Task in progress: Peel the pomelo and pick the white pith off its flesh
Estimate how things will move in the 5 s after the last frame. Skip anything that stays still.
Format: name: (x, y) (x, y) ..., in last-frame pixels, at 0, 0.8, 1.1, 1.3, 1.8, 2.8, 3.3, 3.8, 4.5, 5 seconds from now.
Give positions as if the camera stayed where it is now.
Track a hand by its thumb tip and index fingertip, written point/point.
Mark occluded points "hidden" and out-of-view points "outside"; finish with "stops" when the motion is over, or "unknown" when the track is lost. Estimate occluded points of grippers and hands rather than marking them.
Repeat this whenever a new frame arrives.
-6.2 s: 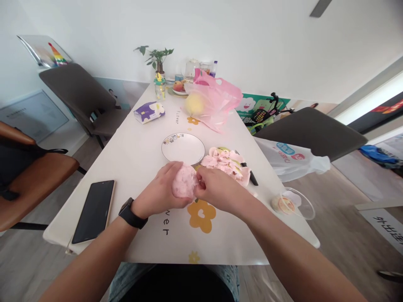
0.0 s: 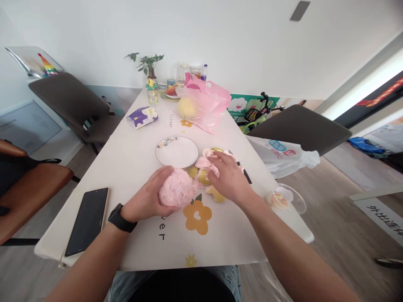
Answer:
peeled pink pomelo: (176, 189) (178, 190) (177, 189) (177, 189) (178, 190) (178, 191) (179, 192) (180, 192) (183, 191) (194, 188)
left hand: (175, 207)/(175, 169) (176, 209)/(179, 170) (176, 206)/(178, 169) (177, 206)/(177, 169) (177, 207)/(179, 169) (176, 210)/(179, 171) (177, 212)/(182, 172) (177, 213)/(183, 174) (188, 207)/(181, 173) (201, 202)/(195, 179)
right hand: (210, 172)/(205, 162) (194, 187)/(197, 188) (191, 183)/(193, 186) (190, 184)/(191, 183) (192, 182)/(193, 185) (191, 179)/(190, 177) (195, 180)/(199, 184) (194, 179)/(194, 179) (206, 169)/(201, 163) (203, 190)/(200, 187)

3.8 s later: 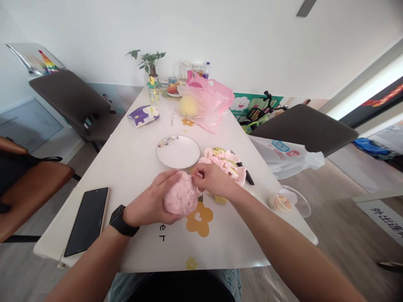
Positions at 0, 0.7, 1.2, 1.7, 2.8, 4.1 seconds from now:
peeled pink pomelo: (181, 194) (185, 193) (195, 190) (197, 191) (198, 189) (190, 194)
left hand: (178, 215)/(184, 175) (190, 209)/(182, 174) (203, 204)/(197, 180) (205, 206)/(197, 180) (203, 204)/(198, 180) (194, 206)/(189, 177)
right hand: (196, 180)/(196, 180) (208, 171)/(203, 164) (205, 192)/(202, 188) (203, 188)/(204, 190) (202, 185)/(199, 186) (216, 158)/(209, 160)

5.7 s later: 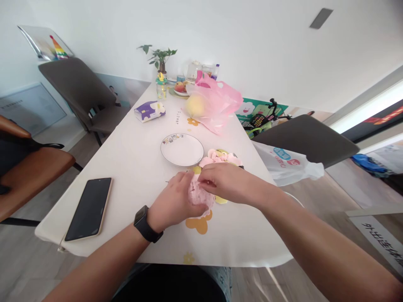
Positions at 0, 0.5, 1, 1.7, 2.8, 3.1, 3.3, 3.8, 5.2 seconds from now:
peeled pink pomelo: (199, 195) (199, 195) (195, 195) (193, 191) (190, 189) (187, 187) stops
left hand: (201, 207)/(198, 177) (201, 209)/(197, 176) (197, 209)/(192, 175) (197, 203)/(193, 174) (192, 194)/(186, 172) (191, 190)/(182, 172) (190, 191)/(182, 172) (189, 189)/(179, 171) (188, 188)/(178, 171)
right hand: (205, 183)/(211, 191) (211, 167)/(210, 169) (223, 167)/(215, 162) (209, 196)/(204, 199) (217, 189)/(214, 191) (198, 198)/(203, 200) (200, 199)/(203, 199) (200, 196)/(202, 198) (198, 200)/(201, 202)

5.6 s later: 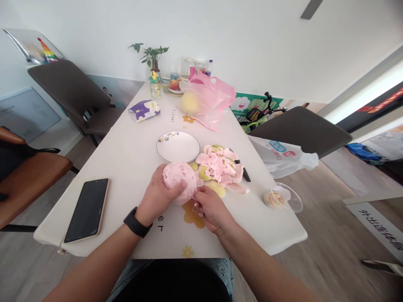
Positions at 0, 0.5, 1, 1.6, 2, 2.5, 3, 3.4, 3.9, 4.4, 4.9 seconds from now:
left hand: (183, 181)/(172, 167) (176, 174)/(168, 165) (179, 175)/(169, 166) (178, 173)/(169, 165) (177, 173)/(169, 165) (169, 173)/(164, 161) (185, 198)/(174, 166) (183, 199)/(178, 167) (182, 197)/(176, 165) (181, 195)/(173, 165) (177, 193)/(170, 164)
right hand: (192, 195)/(198, 194) (189, 194)/(191, 196) (187, 196)/(193, 195) (184, 198)/(189, 193) (207, 180)/(202, 180) (182, 195)/(183, 167) (188, 195)/(189, 176) (191, 192)/(192, 181) (193, 188)/(195, 183) (194, 186)/(196, 184) (192, 180)/(195, 183)

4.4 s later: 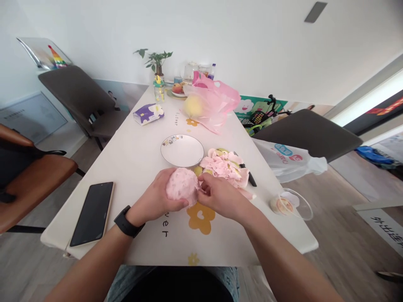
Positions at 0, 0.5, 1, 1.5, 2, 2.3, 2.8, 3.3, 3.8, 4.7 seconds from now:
peeled pink pomelo: (183, 187) (179, 186) (178, 186) (182, 189) (183, 191) (182, 190) (180, 189) (173, 190) (180, 191) (181, 190)
left hand: (186, 201)/(178, 169) (183, 199)/(174, 169) (182, 200)/(175, 169) (186, 205)/(181, 172) (183, 208)/(181, 173) (183, 208)/(180, 173) (183, 201)/(175, 171) (174, 201)/(168, 171) (181, 209)/(178, 172) (184, 209)/(183, 172)
right hand: (199, 192)/(201, 189) (197, 185)/(200, 188) (196, 182)/(199, 186) (202, 186)/(203, 188) (203, 187)/(201, 189) (202, 185)/(200, 186) (199, 184)/(199, 190) (214, 167)/(211, 169) (211, 174)/(206, 164) (196, 192)/(198, 193)

